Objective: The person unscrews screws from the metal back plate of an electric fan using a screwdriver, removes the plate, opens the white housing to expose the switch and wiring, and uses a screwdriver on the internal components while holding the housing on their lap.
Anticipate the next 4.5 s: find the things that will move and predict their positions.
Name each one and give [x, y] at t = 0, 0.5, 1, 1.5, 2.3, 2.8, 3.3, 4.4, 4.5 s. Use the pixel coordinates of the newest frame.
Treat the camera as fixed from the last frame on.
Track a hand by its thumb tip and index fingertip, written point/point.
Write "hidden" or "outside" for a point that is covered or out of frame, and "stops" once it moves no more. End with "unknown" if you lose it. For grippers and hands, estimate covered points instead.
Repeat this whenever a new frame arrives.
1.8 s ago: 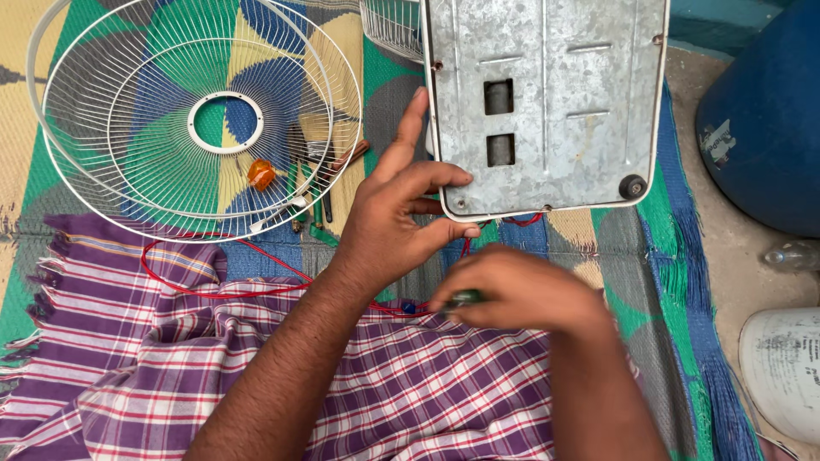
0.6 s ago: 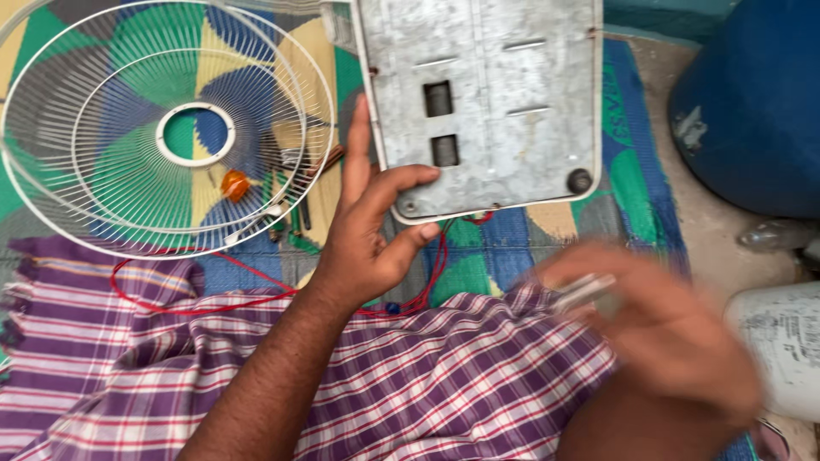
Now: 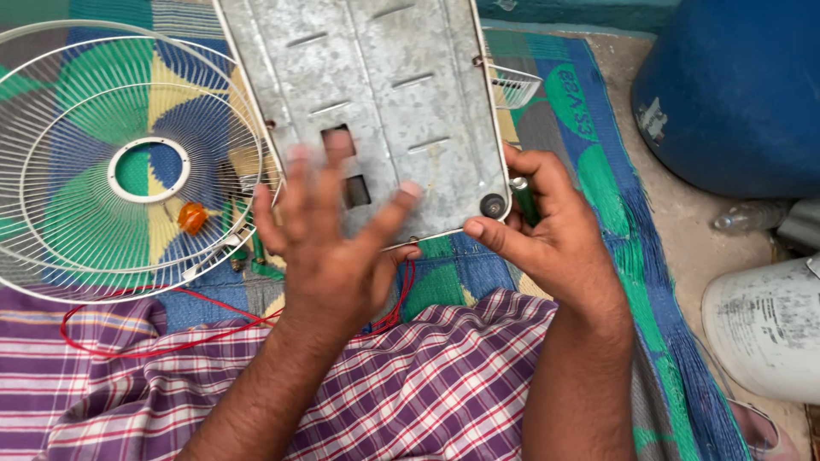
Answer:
green screwdriver: [524, 201] [603, 166] [596, 192] [555, 201] [553, 207] [545, 218] [536, 221] [534, 250] [534, 243]
galvanized metal plate: [369, 102] [378, 93] [374, 95] [376, 98] [386, 99] [396, 107] [400, 109] [411, 132] [417, 135]
white fan housing: [369, 109] [378, 100] [374, 101] [376, 103] [386, 105] [396, 112] [400, 114] [411, 136] [417, 139]
left hand: [416, 234]/[411, 184] [424, 214]/[469, 182] [433, 210]/[470, 191] [438, 212]/[467, 194] [444, 209]/[475, 193] [454, 217]/[480, 198] [458, 218]/[481, 200] [465, 232]/[490, 214] [469, 234]/[493, 216]
right hand: [470, 224]/[492, 162] [593, 186]/[594, 126] [608, 204]/[685, 162] [553, 217]/[621, 185] [549, 219]/[612, 189] [535, 228]/[590, 205] [522, 240]/[573, 217] [533, 295]/[557, 260] [540, 275]/[560, 248]

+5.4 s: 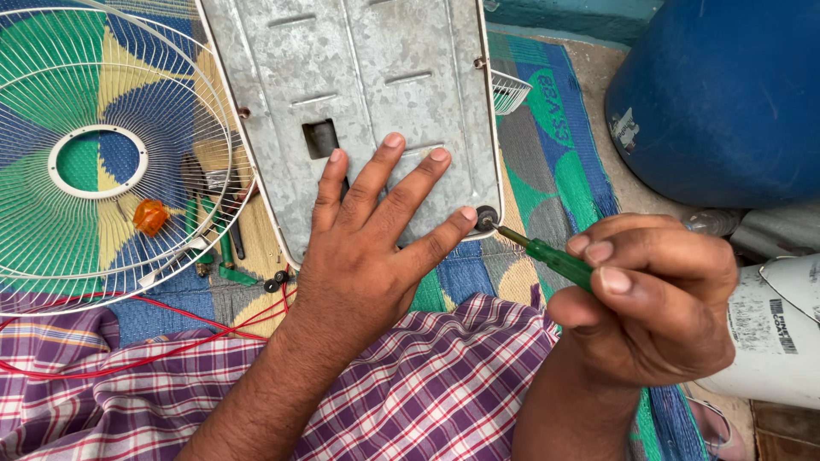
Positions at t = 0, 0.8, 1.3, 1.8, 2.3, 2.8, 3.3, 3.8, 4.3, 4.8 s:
green screwdriver: [551, 257] [549, 258] [548, 258] [544, 269] [551, 259] [522, 276] [557, 267] [539, 282] [533, 263] [550, 267]
galvanized metal plate: [363, 101] [384, 117] [370, 111] stops
white fan housing: [363, 108] [384, 123] [370, 117] stops
left hand: [437, 236]/[468, 218] [453, 251]/[483, 228] [437, 237]/[473, 221] [439, 240]/[472, 220] [434, 240]/[469, 220] [434, 242]/[472, 222] [429, 239]/[467, 222] [435, 243]/[467, 224] stops
right hand: [552, 314]/[604, 275] [515, 318]/[515, 301] [546, 292]/[594, 281] [526, 336]/[561, 297] [562, 292]/[607, 282] [511, 327]/[534, 295] [575, 294]/[634, 273] [512, 319]/[580, 306] [576, 291]/[590, 280] [552, 290]/[597, 283]

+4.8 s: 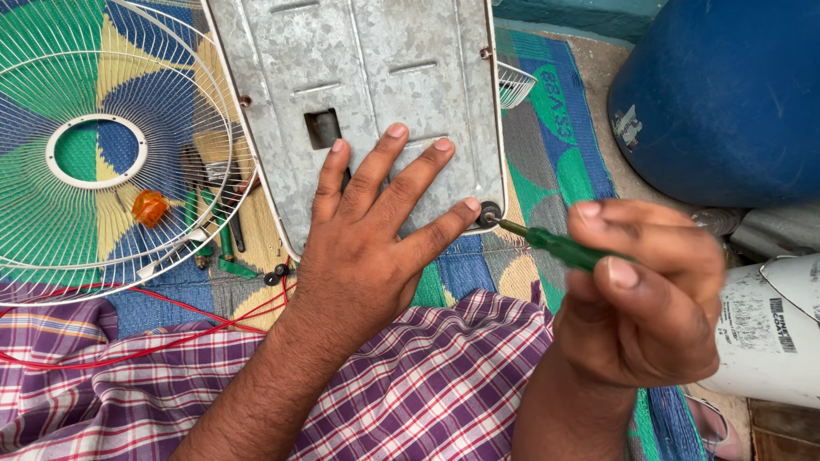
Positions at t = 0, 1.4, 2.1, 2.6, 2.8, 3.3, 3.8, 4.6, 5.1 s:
green screwdriver: [561, 247] [557, 256] [581, 254] [602, 234] [633, 245] [601, 225] [585, 222] [561, 242] [567, 238]
left hand: [441, 228]/[473, 209] [434, 228]/[471, 209] [429, 222]/[473, 204] [426, 227]/[469, 204] [427, 228]/[468, 205] [426, 226]/[470, 205] [425, 225]/[472, 204] stops
right hand: [563, 271]/[611, 262] [525, 265]/[574, 267] [578, 270]/[660, 250] [575, 247]/[565, 210] [639, 262]/[667, 213] [599, 232]/[699, 211] [586, 229]/[673, 209] [575, 254]/[624, 249] [572, 258]/[642, 245]

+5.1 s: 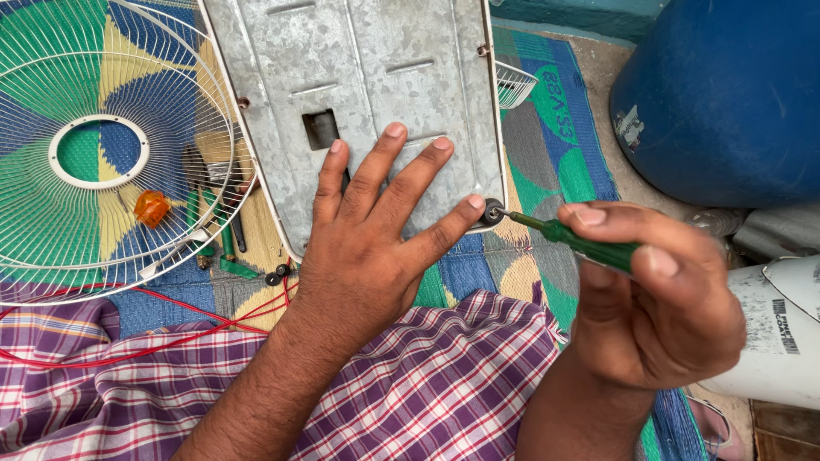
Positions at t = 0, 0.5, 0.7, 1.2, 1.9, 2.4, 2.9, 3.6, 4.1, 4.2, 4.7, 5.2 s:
green screwdriver: [574, 241] [571, 243] [565, 244] [689, 245] [532, 231] [542, 242] [543, 244] [530, 250] [529, 248] [525, 255] [517, 261] [552, 244]
galvanized metal plate: [365, 92] [366, 93] [365, 91] [363, 90] [362, 89] [364, 90] [362, 92] [357, 88] [357, 90] [355, 90] [339, 91] [366, 66]
white fan housing: [365, 99] [366, 99] [365, 97] [363, 96] [362, 96] [364, 96] [362, 98] [357, 95] [356, 97] [355, 97] [338, 98] [366, 75]
black rubber foot with screw: [491, 213] [491, 213] [491, 213] [491, 213] [493, 218] [487, 221] [494, 223] [466, 216] [463, 215] [458, 214] [460, 224] [501, 209]
left hand: [429, 224]/[479, 205] [430, 223]/[480, 205] [426, 222]/[481, 202] [423, 222]/[481, 202] [436, 231]/[478, 200] [437, 230]/[477, 198] [429, 225]/[470, 192] [420, 245]/[445, 198] [433, 250]/[447, 213] [429, 250]/[446, 212] [407, 277]/[423, 203] [369, 274]/[310, 128]
right hand: [579, 259]/[647, 248] [581, 264]/[647, 246] [563, 257]/[628, 246] [628, 249]/[703, 194] [482, 231]/[499, 200] [481, 236]/[490, 200] [492, 230]/[508, 212] [457, 235]/[474, 219] [454, 228]/[484, 209] [452, 228]/[478, 211] [444, 238]/[471, 233] [472, 224]/[496, 193]

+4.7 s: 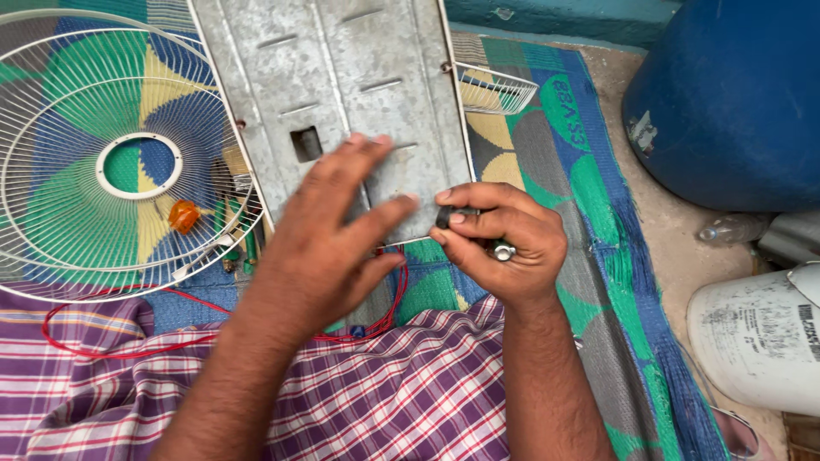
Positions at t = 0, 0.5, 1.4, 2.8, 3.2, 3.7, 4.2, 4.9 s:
green screwdriver: [500, 250] [527, 233] [415, 336] hidden [373, 364] [567, 168] [532, 168] [380, 150]
galvanized metal plate: [342, 108] [364, 87] [374, 65] [366, 52] [371, 45] [424, 51] [419, 54] [423, 45]
white fan housing: [342, 114] [364, 94] [376, 74] [370, 61] [370, 52] [424, 54] [419, 58] [426, 54]
black rubber foot with screw: [447, 218] [481, 203] hidden hidden hidden hidden hidden [290, 254]
left hand: [405, 266]/[414, 200] [371, 264]/[319, 139] [374, 260]/[325, 117] [361, 255]/[302, 100] [367, 254]/[247, 78] [405, 251]/[277, 83] [403, 249]/[285, 87] [407, 249]/[288, 85]
right hand: [436, 231]/[458, 226] [458, 217]/[476, 189] [355, 356]/[355, 342] [254, 270]/[258, 205] [350, 384]/[330, 367] [511, 135]/[524, 132] [477, 156]/[501, 124] [387, 167]/[379, 120]

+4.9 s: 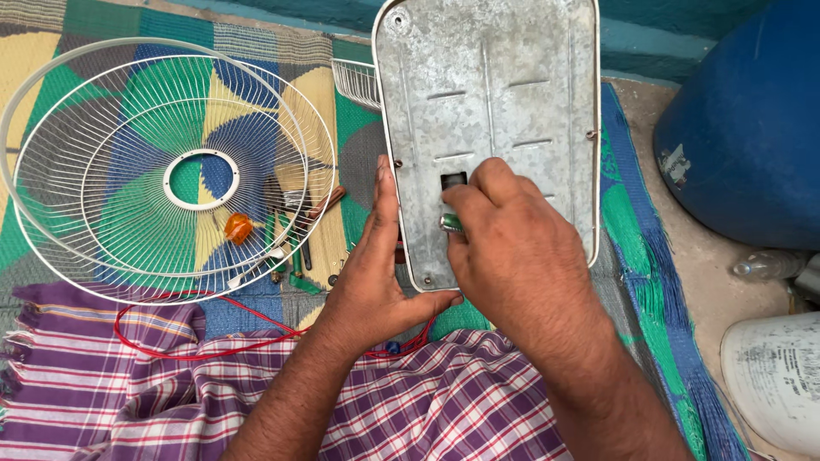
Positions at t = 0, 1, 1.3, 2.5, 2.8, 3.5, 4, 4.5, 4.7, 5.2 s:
green screwdriver: [451, 223] [439, 223] [442, 229] [166, 195] [141, 153] hidden hidden [525, 195] [513, 220] [485, 271]
galvanized metal plate: [491, 143] [495, 140] [490, 144] [176, 72] [106, 119] [176, 175] [193, 202] stops
white fan housing: [491, 147] [486, 146] [486, 148] [475, 131] [472, 135] [447, 147] [472, 155] [439, 140] [439, 145] [449, 144]
left hand: [461, 298]/[380, 166] [460, 299]/[373, 162] [457, 300]/[375, 160] [441, 288]/[419, 204] [443, 267]/[369, 170] [434, 303]/[369, 190] [455, 308]/[385, 193] [413, 295]/[344, 164] [402, 237]/[333, 157] [372, 205]/[336, 157]
right hand: [456, 237]/[453, 200] [448, 245]/[464, 212] [448, 251]/[464, 215] [168, 208]/[145, 162] [116, 190]/[110, 158] [194, 129]/[165, 133] [255, 145]/[245, 144] [488, 173]/[493, 152] [479, 208]/[480, 193] [514, 251]/[478, 231]

